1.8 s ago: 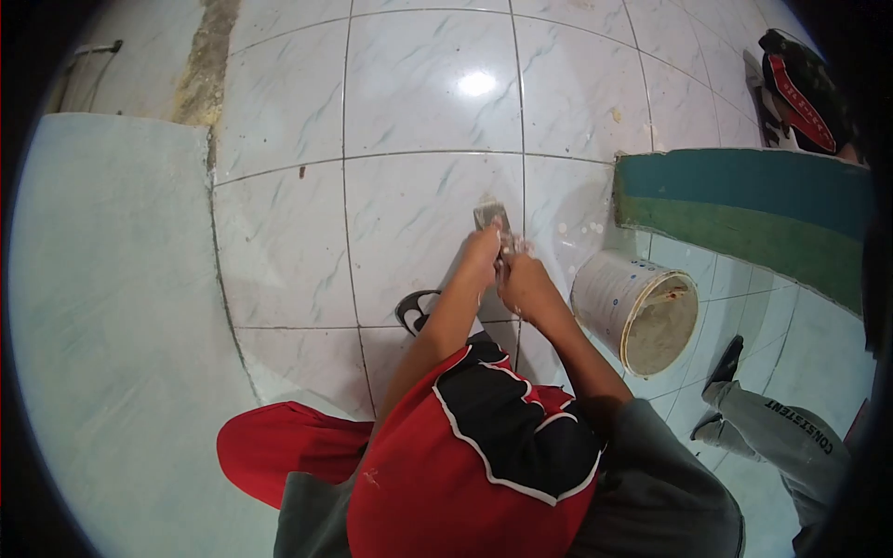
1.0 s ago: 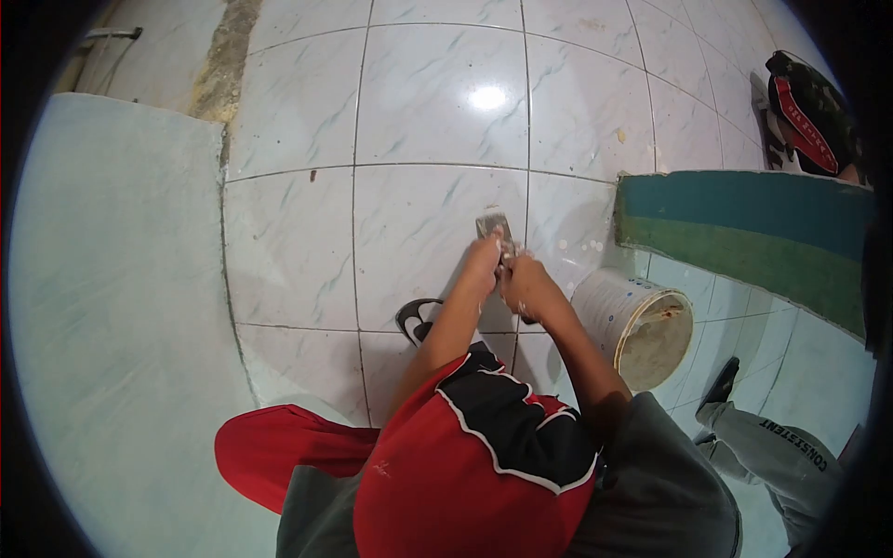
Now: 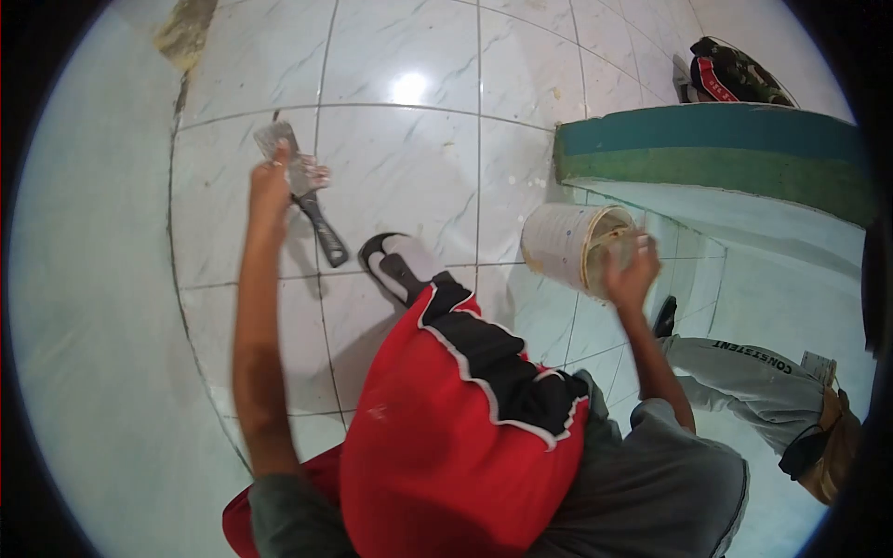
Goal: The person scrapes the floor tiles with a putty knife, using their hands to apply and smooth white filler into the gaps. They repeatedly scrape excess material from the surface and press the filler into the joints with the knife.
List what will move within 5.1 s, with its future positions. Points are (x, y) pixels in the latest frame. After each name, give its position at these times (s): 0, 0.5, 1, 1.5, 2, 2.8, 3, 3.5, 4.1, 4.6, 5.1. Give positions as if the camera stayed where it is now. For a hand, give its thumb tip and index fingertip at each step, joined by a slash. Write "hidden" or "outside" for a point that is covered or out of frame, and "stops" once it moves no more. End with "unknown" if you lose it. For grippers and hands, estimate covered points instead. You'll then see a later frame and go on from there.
metal putty knife with black handle: (303, 193) (256, 339) (243, 419) outside outside (453, 225) (434, 204) (405, 203) (382, 215) (394, 217) (379, 218)
white plastic paint bucket: (582, 250) (560, 239) (475, 221) (418, 311) (390, 303) (403, 490) stops
left hand: (286, 139)/(309, 160) (265, 299)/(266, 322) (223, 385)/(243, 399) outside outside (397, 221)/(420, 204) (395, 207)/(415, 193) (372, 216)/(393, 190) (359, 219)/(383, 206) (359, 221)/(381, 207) (357, 223)/(375, 203)
right hand: (601, 251)/(628, 230) (647, 248)/(612, 241) (577, 187)/(522, 182) (409, 169)/(358, 218) (386, 173)/(361, 228) (465, 243)/(452, 229) (463, 211)/(446, 178) (448, 200)/(427, 196) (428, 213)/(431, 208) (428, 218)/(430, 212) (418, 222)/(417, 215)

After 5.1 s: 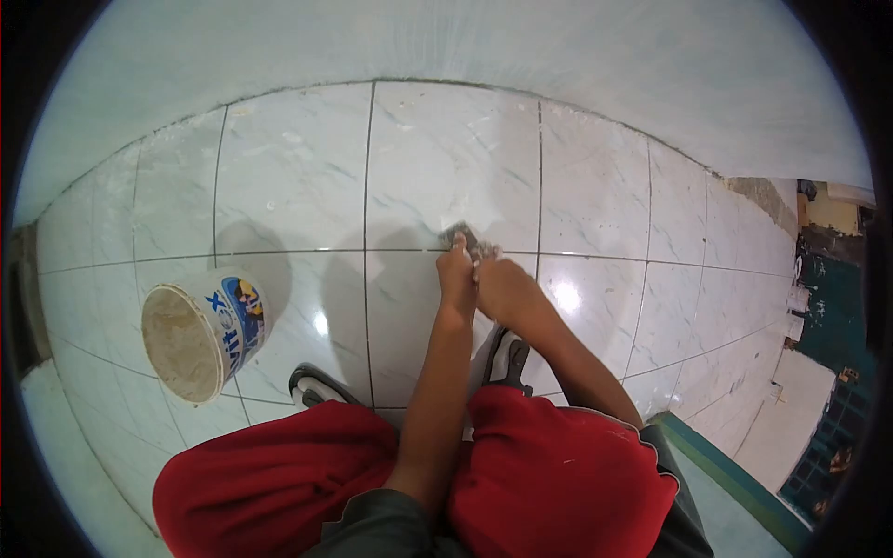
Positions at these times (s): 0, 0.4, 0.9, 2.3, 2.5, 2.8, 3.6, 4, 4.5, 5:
metal putty knife with black handle: (473, 254) (475, 264) (466, 249) (465, 264) (460, 256) (462, 258) (460, 246) (477, 242) (491, 265) (499, 258)
left hand: (460, 237)/(479, 248) (460, 238)/(476, 251) (457, 229)/(472, 243) (453, 242)/(468, 255) (449, 238)/(464, 252) (447, 233)/(463, 248) (449, 228)/(461, 236) (472, 229)/(486, 244) (479, 229)/(493, 243) (479, 233)/(500, 245)
right hand: (485, 284)/(487, 283) (484, 297)/(488, 290) (476, 280)/(479, 272) (476, 289)/(479, 287) (468, 295)/(471, 293) (467, 287)/(472, 286) (463, 269)/(467, 268) (484, 273)/(483, 267) (495, 295)/(497, 300) (517, 290)/(518, 274)

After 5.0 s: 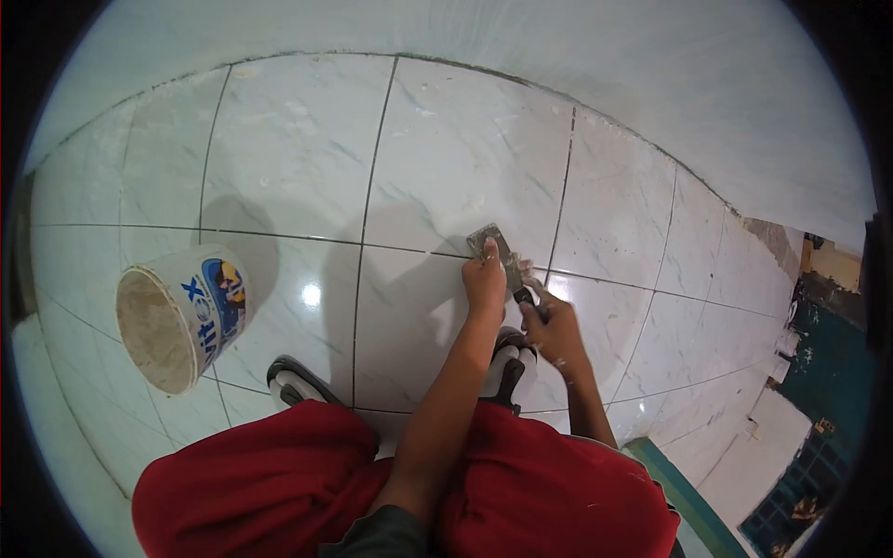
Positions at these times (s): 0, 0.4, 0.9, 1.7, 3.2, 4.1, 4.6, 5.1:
metal putty knife with black handle: (509, 272) (546, 255) (558, 212) (557, 213) (552, 227) (546, 224) (543, 234) (545, 247)
left hand: (491, 241)/(512, 258) (506, 232)/(536, 244) (547, 289)/(546, 310) (574, 184)/(561, 205) (564, 201)/(543, 215) (554, 209)/(536, 221) (559, 217)/(540, 227) (562, 228)/(543, 235)
right hand: (524, 311)/(527, 292) (632, 262)/(607, 269) (638, 209)/(617, 225) (628, 207)/(610, 223) (607, 225)/(594, 242) (598, 237)/(583, 251) (594, 254)/(582, 265) (596, 270)/(584, 280)

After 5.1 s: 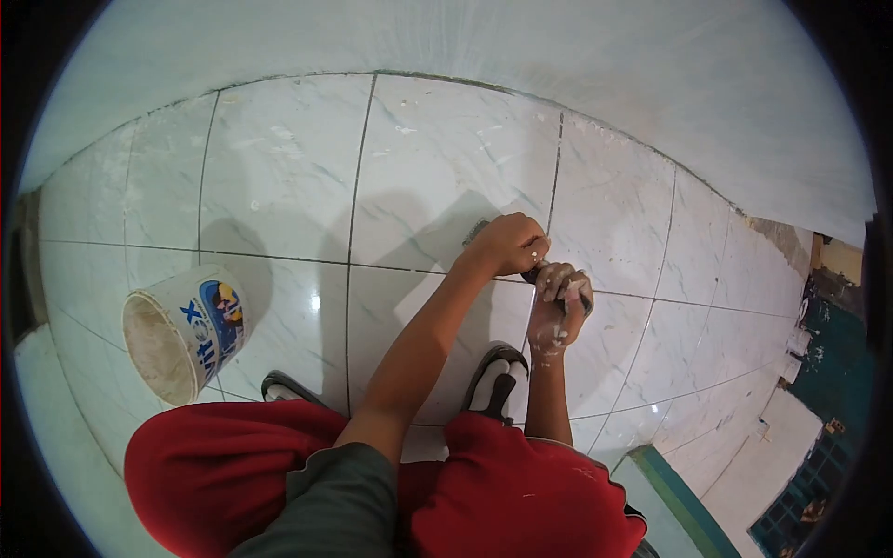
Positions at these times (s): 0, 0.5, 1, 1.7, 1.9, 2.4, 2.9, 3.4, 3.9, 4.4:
metal putty knife with black handle: (525, 265) (523, 279) (582, 284) (660, 246) (646, 269) (631, 250) (616, 243) (617, 238) (615, 233) (605, 236)
left hand: (544, 243)/(526, 251) (556, 257)/(537, 265) (601, 242)/(584, 258) (581, 160)/(590, 148) (465, 151)/(474, 135) (513, 203)/(515, 193) (617, 220)/(610, 245) (619, 219)/(608, 239) (616, 209)/(607, 233) (597, 218)/(592, 236)
right hand: (575, 290)/(564, 300) (544, 317)/(556, 314) (617, 293)/(612, 300) (665, 276)/(665, 255) (648, 299)/(650, 270) (623, 277)/(633, 244) (615, 273)/(618, 243) (620, 265)/(616, 257) stops

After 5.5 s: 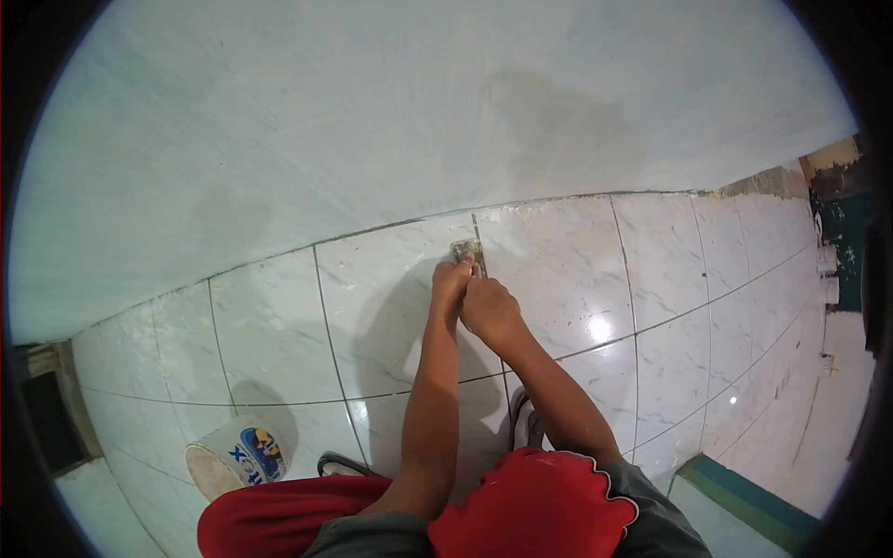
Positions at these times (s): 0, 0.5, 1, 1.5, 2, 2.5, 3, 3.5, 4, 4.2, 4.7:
metal putty knife with black handle: (472, 268) (468, 251) (459, 251) (422, 273) (429, 307) (438, 312) (476, 244) (449, 248) (470, 235) (465, 240) (481, 273)
left hand: (469, 249)/(472, 271) (470, 242)/(471, 261) (458, 242)/(462, 253) (422, 266)/(430, 284) (421, 288)/(431, 307) (424, 298)/(434, 312) (453, 294)/(434, 274) (445, 304)/(425, 270) (459, 301)/(441, 269) (457, 298)/(439, 269) (466, 321)/(449, 295)
right hand: (469, 290)/(472, 289) (471, 281)/(473, 283) (463, 280)/(466, 268) (431, 314)/(433, 303) (434, 336)/(435, 321) (464, 330)/(466, 317) (501, 210)/(501, 238) (464, 220)/(466, 237) (487, 213)/(487, 231) (476, 216)/(477, 233) (499, 255)/(494, 254)

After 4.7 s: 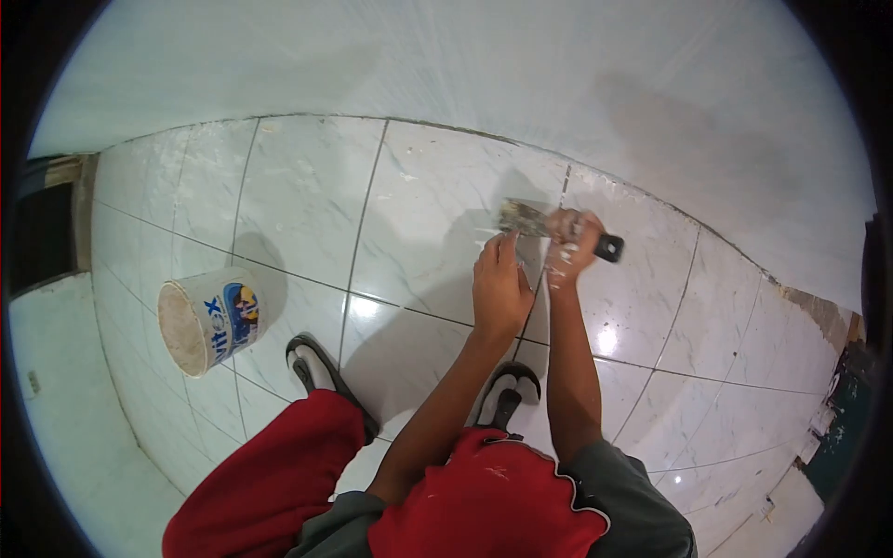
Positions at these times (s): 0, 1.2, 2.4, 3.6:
metal putty knife with black handle: (557, 229) (551, 216) (521, 259) (425, 238)
left hand: (516, 269)/(514, 234) (511, 273)/(507, 246) (518, 254)/(529, 232) (451, 262)/(429, 242)
right hand: (584, 221)/(579, 217) (573, 201)/(565, 211) (529, 315)/(550, 296) (423, 280)/(434, 250)

